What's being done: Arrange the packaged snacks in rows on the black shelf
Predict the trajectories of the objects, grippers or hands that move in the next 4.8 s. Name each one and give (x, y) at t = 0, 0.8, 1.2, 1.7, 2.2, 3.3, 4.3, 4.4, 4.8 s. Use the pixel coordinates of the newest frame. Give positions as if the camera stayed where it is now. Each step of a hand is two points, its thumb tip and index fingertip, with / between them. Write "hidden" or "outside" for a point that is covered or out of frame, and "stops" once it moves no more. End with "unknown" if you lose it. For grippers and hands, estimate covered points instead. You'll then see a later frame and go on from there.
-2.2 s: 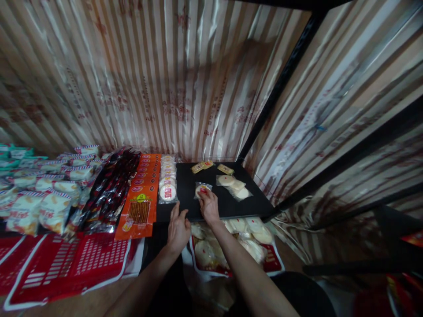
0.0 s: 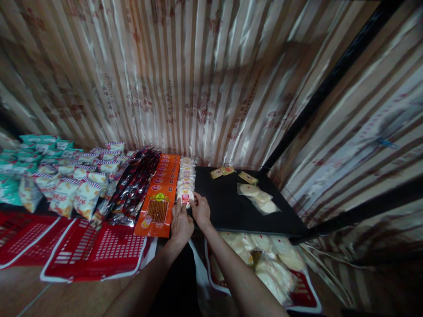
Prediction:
round white rice cracker packet: hidden hidden hidden hidden hidden (251, 266) (191, 213) (187, 208) (187, 204)
left hand: (186, 218)/(186, 202) (204, 242)/(213, 236) (228, 270)/(235, 258) (234, 282)/(240, 273) (242, 284)/(250, 286) (239, 255)/(245, 246) (185, 219)/(184, 204) (183, 217)/(186, 205) (184, 218)/(189, 207)
right hand: (192, 201)/(192, 194) (232, 232)/(227, 224) (251, 269)/(245, 258) (256, 279)/(248, 270) (263, 287)/(255, 275) (265, 270)/(261, 267) (199, 214)/(199, 214) (195, 209)/(194, 209) (193, 205)/(193, 205)

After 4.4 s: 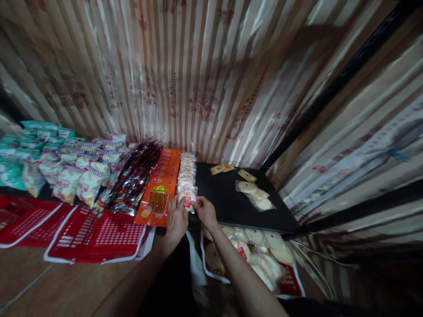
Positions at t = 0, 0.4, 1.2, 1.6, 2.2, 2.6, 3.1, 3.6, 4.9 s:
round white rice cracker packet: (241, 251) (241, 251) (240, 254) (237, 256) (228, 239) (191, 209) (186, 200) stops
red basket of rice cracker packets: (251, 259) (251, 259) (251, 259) (251, 259) (251, 259) (251, 259) (251, 259) (251, 259) (245, 267)
left hand: (183, 209)/(186, 198) (183, 210)/(189, 200) (214, 259)/(220, 252) (225, 263)/(227, 254) (217, 250)/(215, 234) (187, 217)/(181, 204) (186, 207)/(182, 197) (192, 210)/(189, 202) (201, 269)/(200, 265)
right hand: (194, 202)/(194, 202) (192, 198)/(193, 198) (249, 250)/(249, 241) (245, 257)/(244, 245) (237, 241)/(234, 239) (197, 212)/(197, 212) (193, 205)/(193, 204) (228, 233)/(222, 228) (288, 282)/(286, 265)

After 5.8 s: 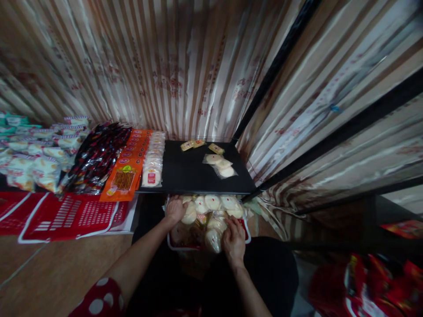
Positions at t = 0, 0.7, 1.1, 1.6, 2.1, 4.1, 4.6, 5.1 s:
round white rice cracker packet: hidden (193, 199) (193, 199) (184, 199) (180, 192) (173, 138) stops
small yellow snack packet: (187, 145) (187, 145) (187, 145) (187, 145) (187, 145) (187, 145) (194, 151) (198, 154)
left hand: (187, 203)/(184, 198) (188, 198)/(192, 199) (189, 193)/(189, 202) (187, 190)/(185, 196) (175, 182)/(177, 180) (175, 140)/(176, 139) unknown
right hand: (229, 230)/(225, 221) (212, 217)/(212, 208) (205, 201)/(207, 191) (192, 197)/(188, 179) (183, 191)/(182, 186) (179, 139)/(181, 139) (190, 152)/(192, 150) (212, 163)/(212, 157)

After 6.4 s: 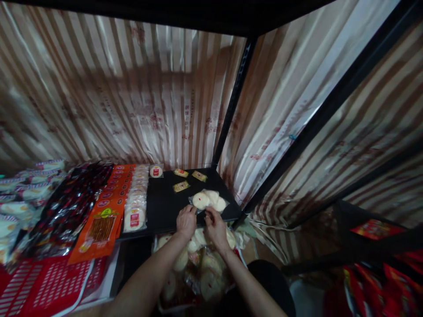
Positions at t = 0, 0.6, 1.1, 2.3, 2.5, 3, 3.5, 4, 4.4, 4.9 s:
round white rice cracker packet: (200, 201) (196, 198) (191, 200) (162, 185) (160, 181) (157, 173) (157, 172) (157, 176) stops
left hand: (195, 217)/(198, 210) (193, 218)/(196, 206) (184, 211)/(186, 202) (163, 195)/(165, 187) (161, 186)/(160, 181) (161, 179)/(161, 176) (161, 179)/(162, 177) (170, 183)/(172, 182) (202, 203)/(207, 196) (203, 211)/(209, 202)
right hand: (209, 217)/(205, 209) (200, 214)/(196, 210) (191, 214)/(184, 214) (167, 187)/(165, 188) (165, 181)/(164, 183) (163, 176)/(163, 177) (163, 175)/(163, 173) (182, 184)/(179, 179) (218, 195)/(220, 190) (210, 196)/(211, 191)

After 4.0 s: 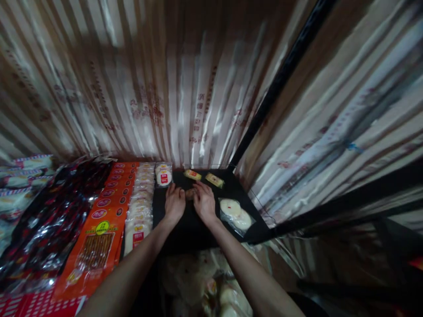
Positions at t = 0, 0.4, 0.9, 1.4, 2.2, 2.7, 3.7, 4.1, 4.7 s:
round white rice cracker packet: (231, 209) (231, 209) (226, 208) (210, 219) (178, 219) (171, 194) (165, 182) stops
round white rice cracker packet: (243, 221) (243, 221) (243, 221) (243, 221) (243, 221) (243, 221) (243, 221) (243, 221) (231, 228)
left hand: (181, 191)/(183, 188) (223, 221)/(228, 211) (224, 231)/(231, 219) (209, 225)/(207, 218) (177, 231)/(173, 225) (169, 212)/(169, 204) (166, 190)/(167, 186) (175, 200)/(178, 193) (234, 262)/(238, 241)
right hand: (196, 192)/(192, 185) (242, 210)/(243, 202) (233, 211)/(233, 203) (216, 241)/(208, 230) (184, 229)/(187, 220) (179, 197)/(178, 191) (171, 186)/(170, 182) (203, 205)/(198, 196) (235, 230)/(239, 219)

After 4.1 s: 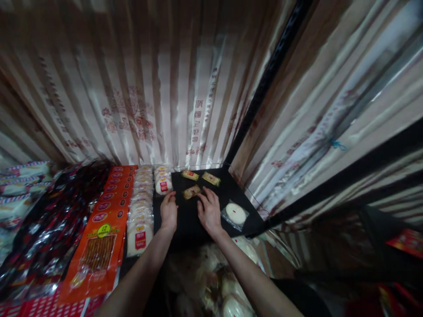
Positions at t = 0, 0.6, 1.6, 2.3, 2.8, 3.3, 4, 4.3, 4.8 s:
round white rice cracker packet: (235, 213) (229, 222) (205, 242) (182, 219) (165, 194) (163, 189) (162, 192) stops
left hand: (175, 199)/(177, 192) (233, 254)/(236, 233) (198, 253)/(201, 242) (176, 216)/(178, 208) (172, 210)/(168, 198) (168, 208)/(167, 192) (183, 223)/(186, 208) (205, 270)/(210, 256) (198, 295)/(195, 272)
right hand: (201, 202)/(197, 194) (233, 224)/(235, 214) (209, 235)/(210, 232) (189, 220)/(187, 209) (172, 195)/(171, 188) (170, 190)/(170, 184) (187, 209)/(181, 203) (224, 251)/(215, 242) (219, 288)/(211, 280)

